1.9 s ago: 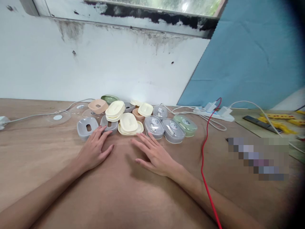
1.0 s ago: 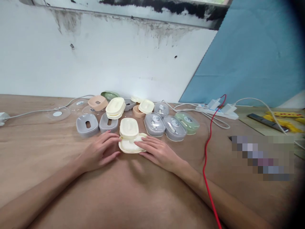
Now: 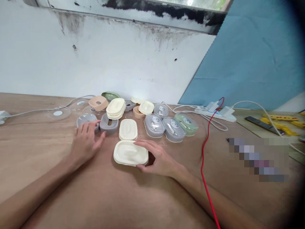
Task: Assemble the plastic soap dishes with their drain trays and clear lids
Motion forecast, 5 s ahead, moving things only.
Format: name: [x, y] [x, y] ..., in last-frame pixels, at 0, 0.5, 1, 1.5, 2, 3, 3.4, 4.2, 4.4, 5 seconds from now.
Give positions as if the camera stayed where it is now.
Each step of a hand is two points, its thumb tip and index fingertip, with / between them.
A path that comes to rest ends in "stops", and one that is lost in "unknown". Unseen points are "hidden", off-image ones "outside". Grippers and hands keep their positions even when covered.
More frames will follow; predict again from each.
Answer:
cream drain tray: [131, 153] [131, 156] [132, 166] [130, 162] [131, 160] [130, 157] [132, 156] [133, 158] [133, 159] hidden
grey slotted soap dish: [87, 122] [92, 113] [132, 151] [132, 155] [131, 156] [130, 158] [134, 157] [134, 160] stops
clear lid with round sticker: [58, 113] [58, 113] [58, 113] [58, 113] [58, 113] [58, 113] [59, 113] [92, 122] [116, 136] [132, 153]
left hand: [105, 133]/[102, 124] [96, 129]/[100, 119] [117, 163]/[131, 149] [120, 173]/[126, 139] [119, 168]/[126, 142] [112, 151]/[117, 135] [83, 118]/[82, 116] [80, 116]/[83, 122] [99, 127]/[102, 134] [112, 142]/[117, 135]
right hand: [139, 166]/[134, 144] [144, 167]/[133, 146] [137, 165]/[140, 131] [133, 170]/[139, 133] [132, 176]/[133, 138] [132, 175]/[132, 139] [133, 174]/[134, 139] [136, 176]/[133, 140] [133, 173]/[138, 135] [139, 169]/[141, 138]

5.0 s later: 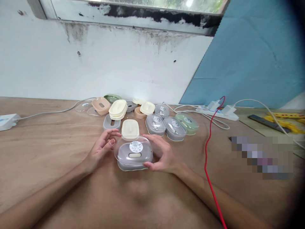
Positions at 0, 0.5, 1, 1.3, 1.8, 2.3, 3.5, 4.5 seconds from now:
cream drain tray: [130, 129] [130, 129] [130, 129] [130, 129] [130, 129] [130, 129] [130, 129] [124, 150]
grey slotted soap dish: [134, 157] [135, 156] [136, 157] [136, 157] [135, 157] [135, 157] [149, 128] [138, 127]
clear lid with round sticker: [133, 149] [135, 153] [136, 154] [137, 153] [136, 154] [136, 154] [150, 121] [138, 124]
left hand: [115, 140]/[119, 134] [128, 170]/[130, 142] [128, 170]/[131, 143] [127, 170]/[130, 143] [128, 172]/[129, 145] [129, 172]/[130, 145] [124, 151]/[128, 135] [125, 164]/[124, 166]
right hand: [141, 165]/[142, 136] [143, 168]/[140, 142] [144, 174]/[144, 147] [144, 174]/[145, 147] [144, 173]/[140, 145] [144, 173]/[138, 145] [152, 134]/[158, 122] [142, 144]/[135, 133]

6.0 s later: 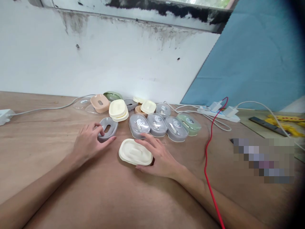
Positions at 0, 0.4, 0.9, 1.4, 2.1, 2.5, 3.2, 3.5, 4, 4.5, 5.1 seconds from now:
cream drain tray: [135, 152] [132, 161] [134, 169] [132, 168] [131, 160] [131, 168] [131, 170] [131, 170] [131, 163] [131, 161] [131, 160]
grey slotted soap dish: [108, 128] [105, 131] [128, 153] [132, 159] [131, 160] stops
left hand: [112, 137]/[103, 137] [100, 128]/[95, 130] [120, 164]/[124, 148] [118, 172]/[131, 149] [119, 174]/[130, 147] [119, 175]/[129, 146] [118, 177]/[130, 147] [118, 177]/[131, 148] [118, 174]/[133, 143] [118, 175]/[135, 148] [114, 145]/[119, 128]
right hand: [138, 167]/[135, 141] [139, 173]/[133, 146] [139, 181]/[143, 133] [138, 180]/[134, 140] [137, 180]/[132, 143] [136, 180]/[133, 142] [135, 184]/[132, 144] [134, 184]/[131, 144] [136, 179]/[129, 148] [134, 183]/[127, 153] [135, 181]/[129, 148]

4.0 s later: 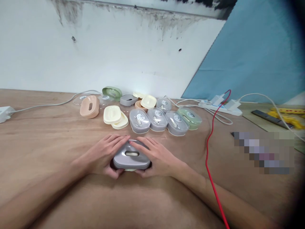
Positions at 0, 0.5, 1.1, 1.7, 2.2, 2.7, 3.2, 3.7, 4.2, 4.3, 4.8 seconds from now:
clear lid with round sticker: [81, 99] [81, 99] [81, 99] [81, 99] [83, 97] [84, 98] [71, 93] [138, 150] [133, 149] stops
peach slotted soap dish: [90, 107] [90, 107] [90, 107] [95, 109] stops
left hand: [119, 167]/[133, 138] [119, 168]/[136, 142] [115, 139]/[119, 122] [92, 116]/[90, 110] [86, 98]/[81, 94] [88, 100]/[84, 98] [70, 91]/[68, 93] [123, 160]/[131, 146] [121, 167]/[127, 138] [122, 169]/[127, 138] [123, 166]/[129, 139]
right hand: [136, 172]/[130, 142] [135, 176]/[127, 147] [135, 174]/[129, 142] [136, 170]/[131, 141] [136, 169]/[131, 141] [134, 171]/[130, 141] [134, 173]/[130, 140] [138, 169]/[138, 132] [138, 170]/[134, 141] stops

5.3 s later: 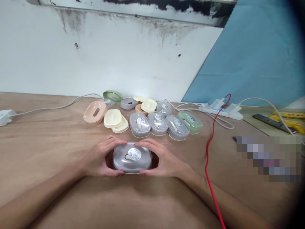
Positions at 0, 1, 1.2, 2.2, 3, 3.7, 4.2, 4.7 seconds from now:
grey slotted soap dish: [132, 158] [132, 166] [146, 156] [142, 156] [146, 141] [147, 142] [150, 141] [150, 141]
clear lid with round sticker: [132, 155] [131, 154] [146, 147] [142, 151] [146, 137] [147, 137] [149, 135] [149, 135]
cream drain tray: [112, 118] [112, 118] [112, 118] [112, 118] [112, 121] [115, 145] [117, 144] [120, 149]
left hand: [123, 173]/[129, 144] [117, 166]/[128, 142] [119, 156]/[125, 138] [121, 152]/[125, 149] [112, 134]/[113, 125] [117, 143]/[122, 137] [111, 138]/[115, 130] [114, 141]/[116, 135]
right hand: [139, 176]/[134, 145] [143, 169]/[140, 149] [148, 166]/[151, 140] [138, 175]/[129, 158] [146, 154]/[137, 146] [143, 152]/[139, 146] [143, 123]/[141, 119] [143, 116]/[146, 112]

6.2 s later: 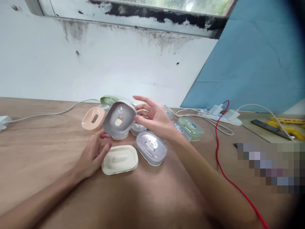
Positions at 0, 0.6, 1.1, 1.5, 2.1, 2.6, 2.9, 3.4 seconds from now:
cream drain tray: [120, 160] [121, 161] [120, 166] [120, 169] [121, 158] stops
peach slotted soap dish: [93, 119] [93, 119] [93, 119] [93, 119] [93, 119] [94, 119] [81, 120] [71, 121]
grey slotted soap dish: [120, 120] [126, 141] [122, 145] [119, 157] [121, 159] stops
left hand: [109, 142]/[110, 134] [107, 146]/[110, 140] [111, 154]/[109, 136] [108, 170]/[118, 144] [112, 173]/[122, 146] [103, 139]/[102, 129] [98, 134]/[91, 125] [104, 119]/[94, 110]
right hand: [133, 118]/[132, 99] [137, 141]/[137, 137] [128, 160]/[125, 137] [127, 172]/[121, 144] [127, 176]/[123, 145] stops

